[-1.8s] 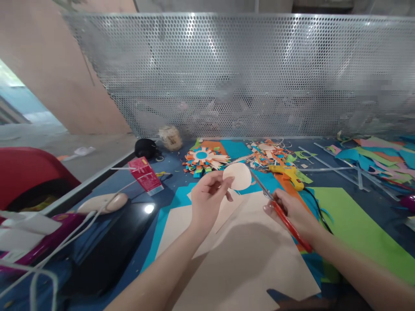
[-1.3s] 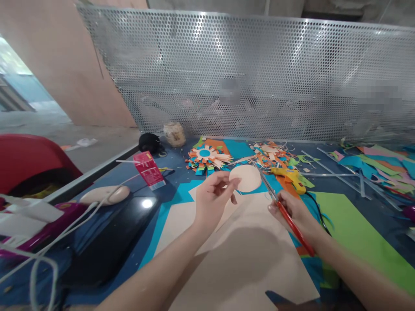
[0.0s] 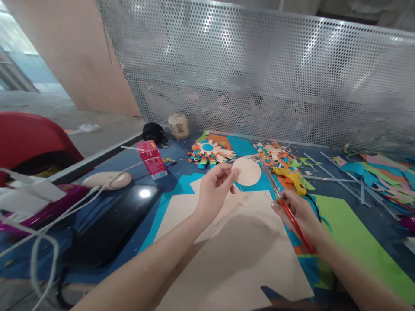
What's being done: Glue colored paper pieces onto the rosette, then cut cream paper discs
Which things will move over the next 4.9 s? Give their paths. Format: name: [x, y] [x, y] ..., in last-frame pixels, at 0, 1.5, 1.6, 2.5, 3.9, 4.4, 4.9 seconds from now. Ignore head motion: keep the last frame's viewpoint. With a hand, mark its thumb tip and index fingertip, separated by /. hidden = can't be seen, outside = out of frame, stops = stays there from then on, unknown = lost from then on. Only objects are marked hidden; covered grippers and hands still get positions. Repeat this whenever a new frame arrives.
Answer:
cream paper disc: [246, 171] [253, 178] [252, 178] [249, 173] stops
left hand: [241, 170]/[238, 171] [247, 183]/[240, 189] [247, 182]/[241, 188] [242, 175]/[239, 181] [244, 175]/[240, 180] [242, 173]/[238, 172] [240, 172]/[239, 171]

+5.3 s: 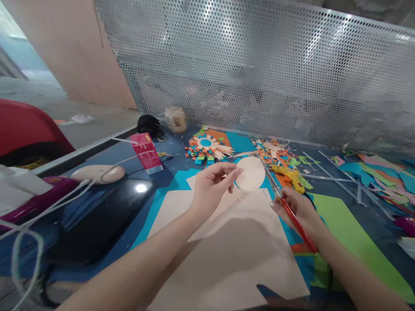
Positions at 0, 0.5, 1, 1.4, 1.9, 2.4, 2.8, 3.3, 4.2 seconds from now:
left hand: [239, 170]/[238, 171] [237, 167]/[237, 165] [236, 169]/[239, 167] [234, 164]/[235, 159] [235, 166]/[236, 162] [237, 169]/[239, 165] [238, 168]/[239, 165] [238, 168]/[239, 165] [233, 162]/[233, 162]

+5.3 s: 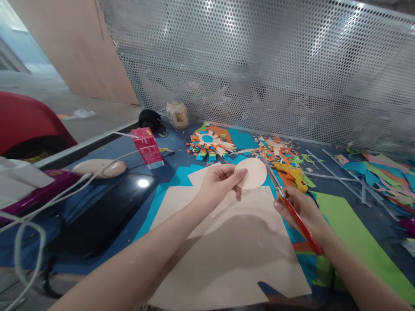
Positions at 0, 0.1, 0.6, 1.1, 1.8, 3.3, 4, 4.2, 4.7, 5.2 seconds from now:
left hand: [250, 170]/[244, 183] [249, 170]/[243, 183] [250, 170]/[243, 183] [252, 172]/[243, 183] [247, 166]/[242, 176] [249, 170]/[241, 182] [253, 170]/[243, 182] [253, 171]/[244, 183] [245, 166]/[243, 169] [244, 164]/[240, 167]

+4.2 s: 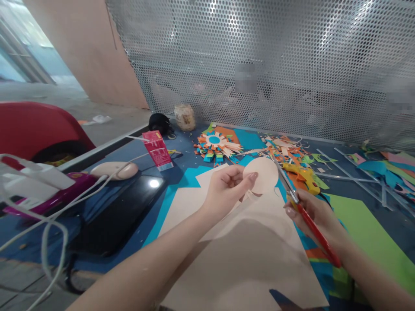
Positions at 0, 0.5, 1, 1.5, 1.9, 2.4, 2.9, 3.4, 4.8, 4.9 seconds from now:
cream paper disc: [261, 175] [257, 172] [255, 170] [254, 170] [256, 173] [251, 168] [263, 178] [275, 197] [267, 179] [264, 177]
red-handled scissors: [301, 209] [299, 207] [299, 207] [297, 208] [297, 208] [296, 206] [303, 201] [308, 198] [302, 213] [302, 212]
left hand: [262, 173]/[253, 185] [254, 168]/[252, 170] [252, 166]/[248, 168] [253, 166]/[246, 170] [257, 169]/[248, 172] [247, 163]/[249, 165] [263, 185]/[261, 160] [281, 206]/[274, 189] [269, 186]/[258, 190] [268, 184]/[258, 189]
right hand: [281, 206]/[289, 209] [281, 206]/[296, 213] [280, 208]/[297, 214] [278, 209]/[299, 215] [278, 208]/[297, 213] [277, 205]/[296, 210] [282, 197]/[289, 198] [275, 206]/[289, 200] [283, 212]/[286, 210] [284, 213]/[287, 209]

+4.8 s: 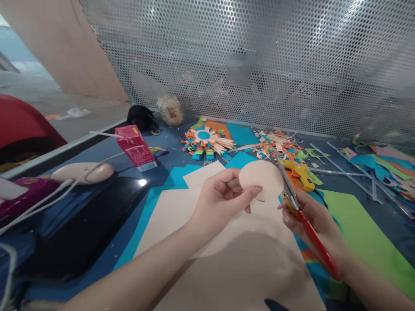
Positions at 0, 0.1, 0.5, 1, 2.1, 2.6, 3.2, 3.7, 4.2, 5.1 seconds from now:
cream paper disc: [261, 180] [259, 178] [258, 178] [258, 177] [255, 178] [251, 171] [263, 174] [259, 177] [255, 175] [256, 175]
left hand: [264, 188]/[252, 193] [262, 186]/[252, 191] [260, 186]/[252, 187] [260, 185]/[252, 190] [255, 184]/[246, 193] [254, 175]/[249, 176] [254, 180]/[250, 195] [253, 180]/[246, 203] [250, 177]/[246, 193] [249, 178]/[244, 195]

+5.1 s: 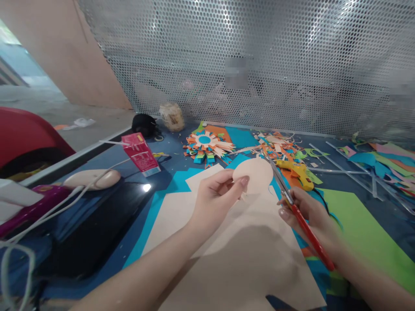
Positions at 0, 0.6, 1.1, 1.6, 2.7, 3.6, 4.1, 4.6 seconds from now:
left hand: [247, 178]/[243, 195] [247, 179]/[243, 197] [246, 177]/[243, 194] [245, 174]/[244, 183] [245, 172]/[242, 182] [241, 168]/[239, 161] [237, 166]/[236, 158] [241, 170]/[240, 161]

